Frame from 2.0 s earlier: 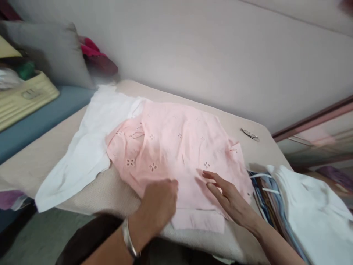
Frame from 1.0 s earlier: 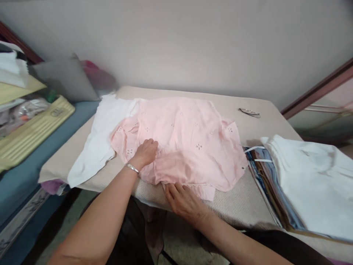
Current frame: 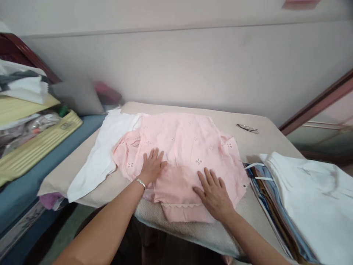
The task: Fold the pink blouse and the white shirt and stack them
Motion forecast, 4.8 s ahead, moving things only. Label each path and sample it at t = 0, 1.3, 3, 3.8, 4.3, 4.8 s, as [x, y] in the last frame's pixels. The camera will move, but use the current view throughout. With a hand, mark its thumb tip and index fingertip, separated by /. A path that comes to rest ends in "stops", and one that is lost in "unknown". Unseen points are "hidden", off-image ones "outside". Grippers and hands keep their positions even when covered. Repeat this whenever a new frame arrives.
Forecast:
pink eyelet blouse: [179, 158] [179, 158] [181, 158] [176, 160] [165, 142] [134, 159]
left hand: [163, 161]/[161, 151] [152, 121]/[148, 121] unknown
right hand: [196, 186]/[198, 172] [197, 187]/[199, 169] [197, 185]/[199, 169] [193, 176]/[195, 171] [122, 135]/[122, 133] [96, 118]/[98, 120]

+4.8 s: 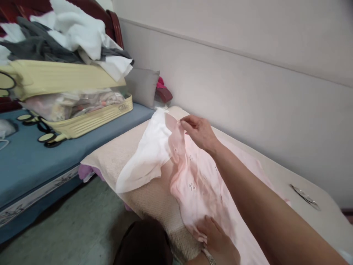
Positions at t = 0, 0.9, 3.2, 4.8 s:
pink eyelet blouse: [218, 191] [239, 213] [239, 182] [215, 195]
right hand: [184, 123]/[180, 124] [238, 147]/[234, 140] [196, 137]/[197, 138] [259, 160]/[261, 164]

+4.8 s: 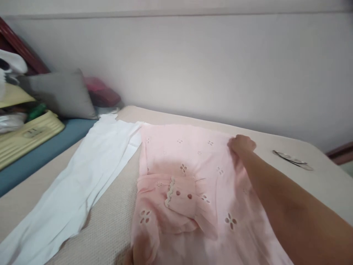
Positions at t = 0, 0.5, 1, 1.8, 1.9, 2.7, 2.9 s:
pink eyelet blouse: [199, 199] [200, 199] [204, 197] [199, 203] [199, 204] [203, 215] [206, 231]
right hand: [231, 138]/[234, 141] [237, 144]/[239, 144] [223, 163]/[226, 154] [220, 164]/[227, 155] [220, 164]/[227, 155] [220, 163]/[227, 155] [212, 174]/[223, 177]

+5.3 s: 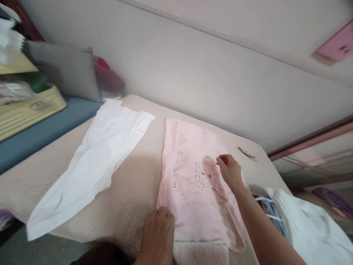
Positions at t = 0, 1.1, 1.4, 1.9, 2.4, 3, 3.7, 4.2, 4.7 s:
pink eyelet blouse: [197, 188] [205, 188] [206, 186] [206, 186] [210, 190] [212, 194] [214, 190] [206, 185] [207, 190]
left hand: [162, 221]/[169, 221] [163, 231]/[158, 220] [160, 230]/[161, 226] [161, 218]/[161, 218] [168, 218]/[162, 218] [160, 230]/[159, 225] [165, 227]/[163, 223] [166, 232]/[162, 227] [169, 242]/[160, 234]

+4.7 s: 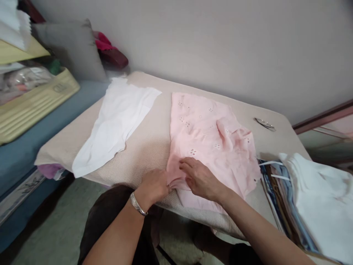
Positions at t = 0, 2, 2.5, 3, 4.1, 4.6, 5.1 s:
pink eyelet blouse: [208, 149] [210, 130] [208, 132] [206, 136] [213, 150] [206, 148] [206, 148]
right hand: [189, 175]/[179, 170] [184, 99]/[186, 97] [165, 101]/[170, 97] [165, 112]/[169, 108] [199, 181]/[187, 176] [194, 179]/[182, 175] [193, 179]/[185, 178]

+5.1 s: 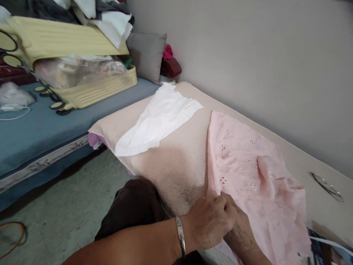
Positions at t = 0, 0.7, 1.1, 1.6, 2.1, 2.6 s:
pink eyelet blouse: [249, 183] [255, 187] [254, 185] [258, 186] [262, 189] [250, 187]
left hand: [223, 223]/[230, 211] [206, 195]/[204, 193] [204, 195]/[200, 197] [202, 193]/[208, 181] [211, 169]/[215, 163] [210, 166]/[212, 158]
right hand: [219, 208]/[210, 203] [230, 207]/[223, 200] [225, 215]/[213, 203] [235, 205]/[229, 202] [209, 217]/[202, 203] [241, 199]/[238, 197]

